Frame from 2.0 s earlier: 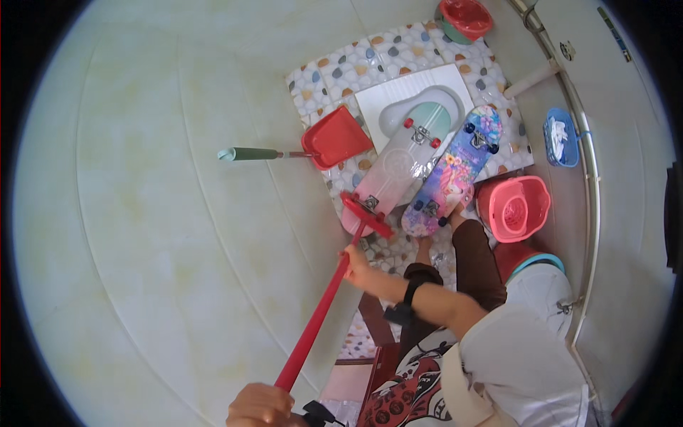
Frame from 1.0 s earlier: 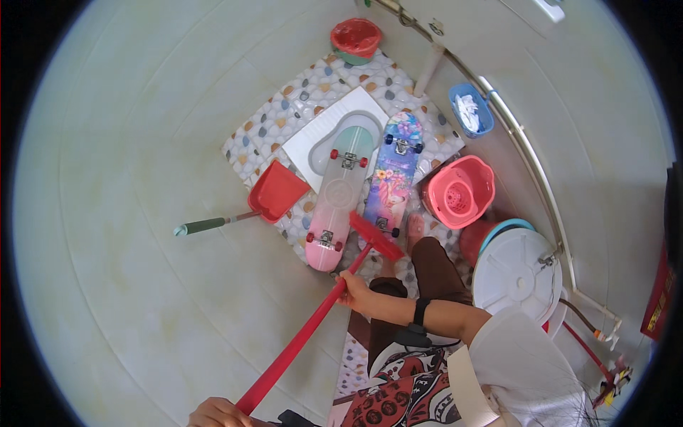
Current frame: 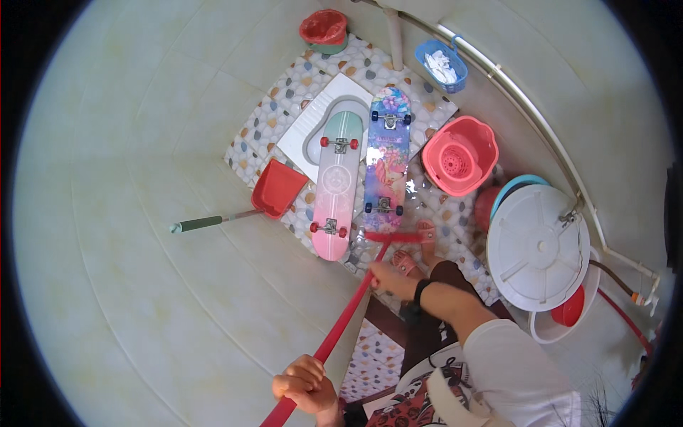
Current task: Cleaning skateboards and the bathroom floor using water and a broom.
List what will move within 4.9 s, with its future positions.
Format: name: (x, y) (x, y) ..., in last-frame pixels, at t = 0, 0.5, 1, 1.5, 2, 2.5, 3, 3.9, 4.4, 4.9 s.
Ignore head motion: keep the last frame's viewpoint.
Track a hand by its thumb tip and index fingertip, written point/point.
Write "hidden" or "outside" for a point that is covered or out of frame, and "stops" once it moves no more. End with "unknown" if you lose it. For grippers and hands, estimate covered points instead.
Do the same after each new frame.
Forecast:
red broom: (359, 295) (367, 274) (375, 247) (361, 234) (394, 234) (369, 226) (234, 251) (166, 126) (224, 158) (135, 160)
red dustpan with green handle: (275, 190) (275, 190) (275, 190) (275, 190) (275, 190) (275, 190) (275, 190) (275, 190) (266, 193) (247, 158)
left hand: (289, 393)/(307, 387) outside outside/(356, 419) (324, 400)/(345, 393) (476, 380)/(420, 382) (387, 259)/(381, 291) (90, 397)/(108, 389) (164, 192)/(160, 195) (184, 199)/(185, 204) (182, 179)/(168, 192)
right hand: (368, 263)/(369, 269) (377, 218)/(375, 227) (371, 204)/(367, 212) (355, 200)/(350, 207) (380, 210)/(371, 216) (372, 193)/(370, 196) (281, 198)/(276, 211) (167, 160)/(184, 153) (209, 169)/(220, 172) (138, 172)/(149, 162)

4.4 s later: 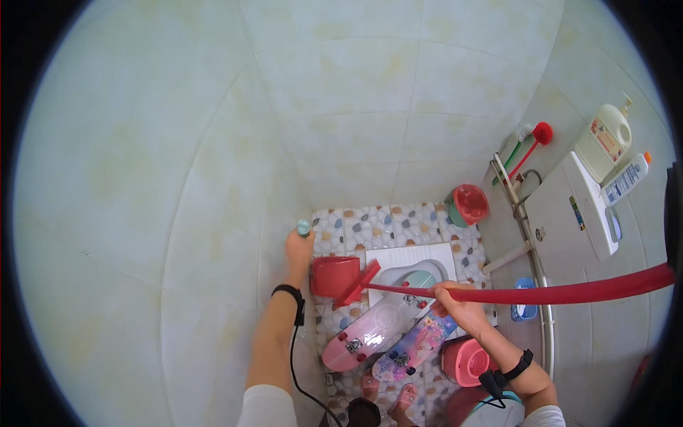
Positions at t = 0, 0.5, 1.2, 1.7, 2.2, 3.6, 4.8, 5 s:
red broom: (459, 295) (337, 164) (327, 194) stops
red dustpan with green handle: (331, 275) (331, 228) stops
red water ladle: outside outside outside outside outside outside (488, 416) (486, 398)
round white bucket lid: (493, 413) (493, 413) (493, 413) (493, 413) (493, 413) outside outside outside
left hand: (312, 233)/(305, 235) (330, 219)/(303, 209) (364, 422)/(356, 415) outside outside outside (457, 374)/(449, 373) (450, 355)/(449, 355)
right hand: (440, 288)/(434, 292) (330, 179)/(338, 181) outside outside outside outside outside outside

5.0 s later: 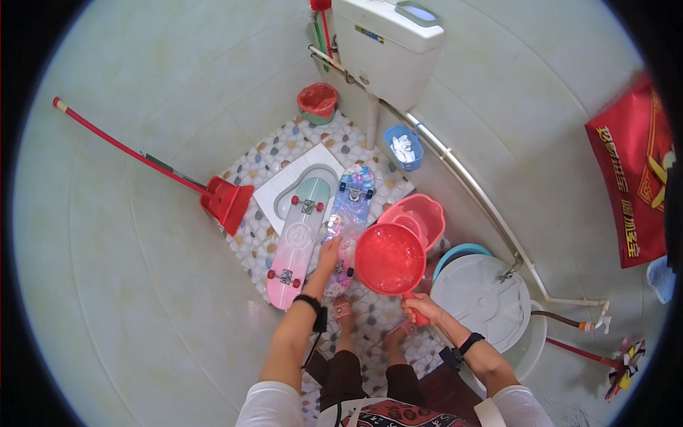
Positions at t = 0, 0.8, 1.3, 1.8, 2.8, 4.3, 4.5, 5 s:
red water ladle: (391, 262) (367, 231) (359, 280) (347, 300) (328, 215) (337, 223) (358, 256) (443, 350)
left hand: (336, 238)/(342, 239) (293, 321)/(295, 321) (304, 336)/(304, 335) (304, 337)/(304, 336) (308, 338)/(309, 338) (308, 327)/(308, 328) (307, 333)/(307, 334) (294, 342)/(295, 343)
right hand: (405, 305)/(405, 305) (371, 264)/(372, 268) (376, 308)/(378, 309) (372, 326)/(378, 329) (339, 241)/(341, 243) (349, 248)/(348, 252) (372, 282)/(369, 288) (450, 387)/(450, 388)

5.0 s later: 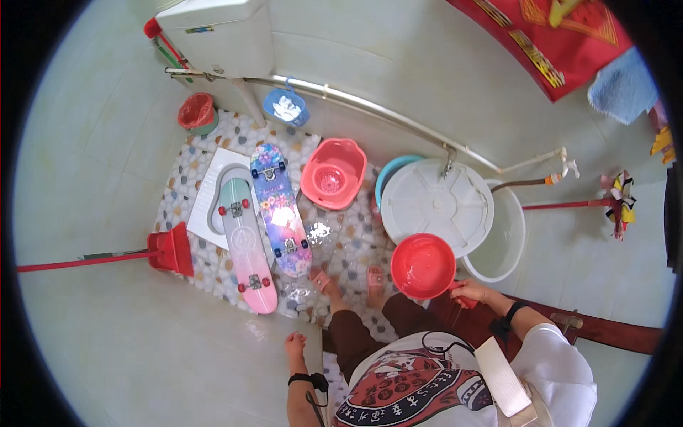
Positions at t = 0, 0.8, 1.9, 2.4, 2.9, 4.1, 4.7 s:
red water ladle: (425, 267) (415, 287) (501, 268) (487, 250) (498, 228) (487, 241) (501, 234)
round white bucket lid: (438, 208) (438, 208) (438, 208) (438, 208) (444, 217) (399, 260) (431, 256)
left hand: (297, 333)/(299, 332) (307, 417)/(306, 400) (323, 333)/(315, 330) (314, 346)/(314, 348) (314, 296)/(311, 295) (339, 284)/(339, 279) (353, 306)/(351, 297)
right hand: (453, 297)/(454, 298) (415, 315)/(418, 312) (492, 295)/(487, 296) (481, 262)/(488, 265) (454, 258)/(454, 256) (493, 231)/(494, 230) (491, 247)/(502, 237)

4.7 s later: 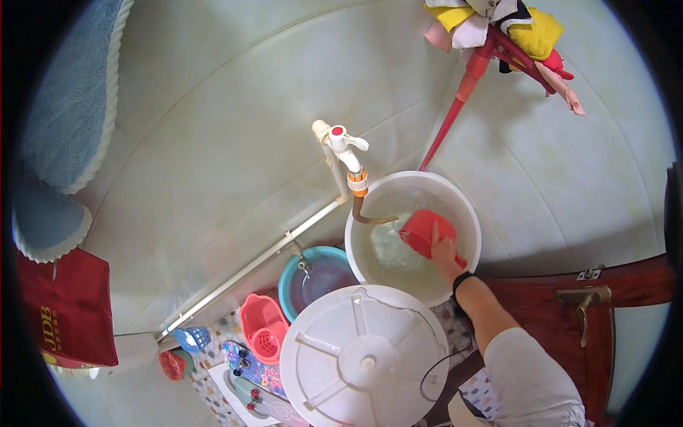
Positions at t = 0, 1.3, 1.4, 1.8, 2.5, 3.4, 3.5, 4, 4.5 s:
red water ladle: (429, 235) (423, 271) (424, 272) (389, 311) (374, 337) (383, 274) (413, 258) (396, 285) (451, 231)
round white bucket lid: (365, 360) (390, 283) (390, 283) (390, 283) (390, 283) (403, 266) (409, 264) (420, 269) (356, 336)
left hand: outside (380, 385)/(374, 383) (361, 408)/(357, 408) (358, 417)/(357, 414) (350, 418)/(349, 415) (402, 301)/(396, 308) (405, 302)/(402, 307) (406, 321)/(386, 313) (338, 381)/(340, 376)
right hand: (438, 245)/(439, 223) (450, 284)/(444, 286) (453, 283)/(448, 283) (429, 306)/(428, 306) (408, 323)/(409, 308) (427, 291)/(434, 257) (448, 275)/(452, 253) (449, 286)/(442, 294) (470, 254)/(478, 227)

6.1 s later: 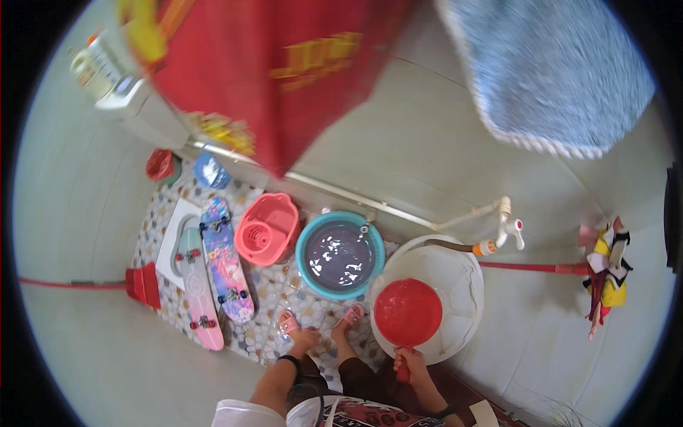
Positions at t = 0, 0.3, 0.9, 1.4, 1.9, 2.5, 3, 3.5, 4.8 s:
pink and mint skateboard: (197, 287) (197, 287) (197, 287) (197, 287) (197, 287) (197, 287) (204, 288) (157, 286) (180, 279)
blue floral unicorn skateboard: (224, 259) (224, 259) (224, 259) (224, 259) (224, 259) (224, 259) (234, 253) (200, 248) (197, 231)
red water ladle: (408, 314) (410, 306) (407, 286) (451, 316) (444, 302) (444, 302) (444, 302) hidden hidden
left hand: (318, 350)/(318, 340) (278, 352)/(272, 350) (273, 353)/(274, 351) (265, 360)/(265, 358) (265, 374)/(267, 374) (230, 346)/(241, 346) (216, 342)/(221, 341) (149, 310)/(152, 309) (207, 327)/(204, 317)
right hand: (398, 351)/(397, 351) (401, 332)/(401, 336) (397, 319)/(409, 318) (447, 322)/(441, 324) (386, 292)/(387, 288) (276, 305)/(281, 302) (262, 301)/(265, 301) (171, 229)/(177, 228) (176, 204)/(182, 207)

